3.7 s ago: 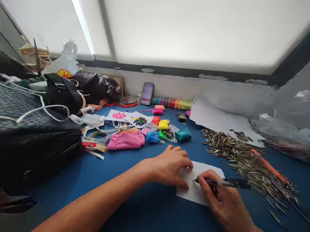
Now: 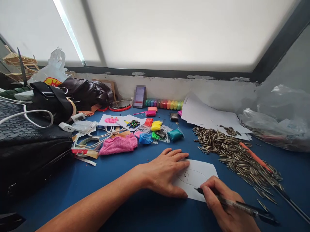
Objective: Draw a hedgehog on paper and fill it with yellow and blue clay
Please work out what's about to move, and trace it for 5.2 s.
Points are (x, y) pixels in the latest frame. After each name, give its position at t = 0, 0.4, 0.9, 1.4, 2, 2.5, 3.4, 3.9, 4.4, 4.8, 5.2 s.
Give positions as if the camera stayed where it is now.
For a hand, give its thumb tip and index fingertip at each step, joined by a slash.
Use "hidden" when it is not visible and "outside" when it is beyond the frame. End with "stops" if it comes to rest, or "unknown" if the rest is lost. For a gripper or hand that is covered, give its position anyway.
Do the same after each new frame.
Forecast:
black pen: (234, 204) (233, 202) (234, 201) (231, 200) (229, 200) (232, 198) (233, 199) (231, 199) (231, 199) stops
left hand: (187, 201)/(193, 166) (186, 200)/(191, 172) (186, 201)/(192, 171) (187, 201)/(194, 173) unknown

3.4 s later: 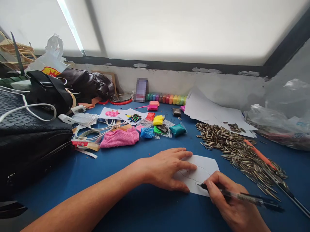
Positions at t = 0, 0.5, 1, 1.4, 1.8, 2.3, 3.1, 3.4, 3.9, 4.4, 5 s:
black pen: (238, 197) (237, 196) (237, 196) (237, 195) (239, 195) (253, 193) (247, 196) stops
right hand: (207, 180)/(212, 197) (206, 180)/(211, 197) (206, 180)/(211, 197) (207, 178)/(212, 195) (209, 178)/(211, 193) (218, 176)/(224, 196) (215, 178)/(220, 195) (214, 179)/(220, 197) stops

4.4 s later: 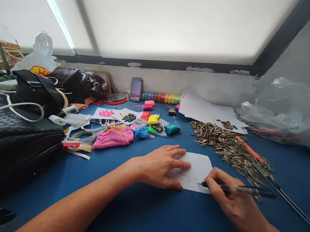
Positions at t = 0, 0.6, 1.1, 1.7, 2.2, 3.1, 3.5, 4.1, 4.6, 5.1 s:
black pen: (235, 189) (235, 189) (236, 188) (245, 185) (226, 179) (233, 181) (249, 190) (246, 178) (237, 172) (236, 172)
white paper with hedgehog drawing: (190, 172) (190, 172) (190, 172) (191, 172) (192, 172) (188, 168) (187, 165) (189, 168) stops
right hand: (207, 175)/(212, 192) (208, 175)/(213, 193) (208, 174)/(213, 191) (213, 172)/(218, 191) (226, 165)/(213, 152) (224, 164)/(215, 157) (226, 163)/(220, 157) (218, 170)/(208, 178) (212, 168)/(209, 186) (209, 170)/(212, 187)

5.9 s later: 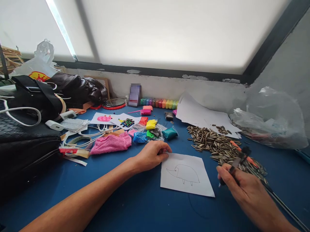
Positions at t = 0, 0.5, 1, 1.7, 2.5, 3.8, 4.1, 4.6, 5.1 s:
black pen: (235, 165) (226, 171) (235, 164) (222, 179) (219, 185) (213, 184) (211, 182) stops
left hand: (165, 155)/(170, 155) (168, 156)/(172, 158) (166, 159)/(173, 160) (169, 157)/(176, 160) (177, 188)/(179, 168) (182, 198)/(186, 159) stops
right hand: (218, 168)/(223, 187) (220, 178)/(241, 192) (226, 169)/(229, 176) (193, 167)/(199, 181) (193, 171)/(194, 181) (188, 170)/(190, 181) (186, 171)/(188, 180) stops

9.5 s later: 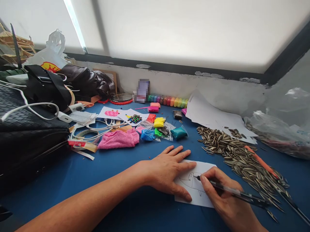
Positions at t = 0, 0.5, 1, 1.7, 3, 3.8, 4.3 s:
black pen: (230, 191) (236, 189) (234, 189) (232, 189) (232, 191) (236, 188) (234, 187)

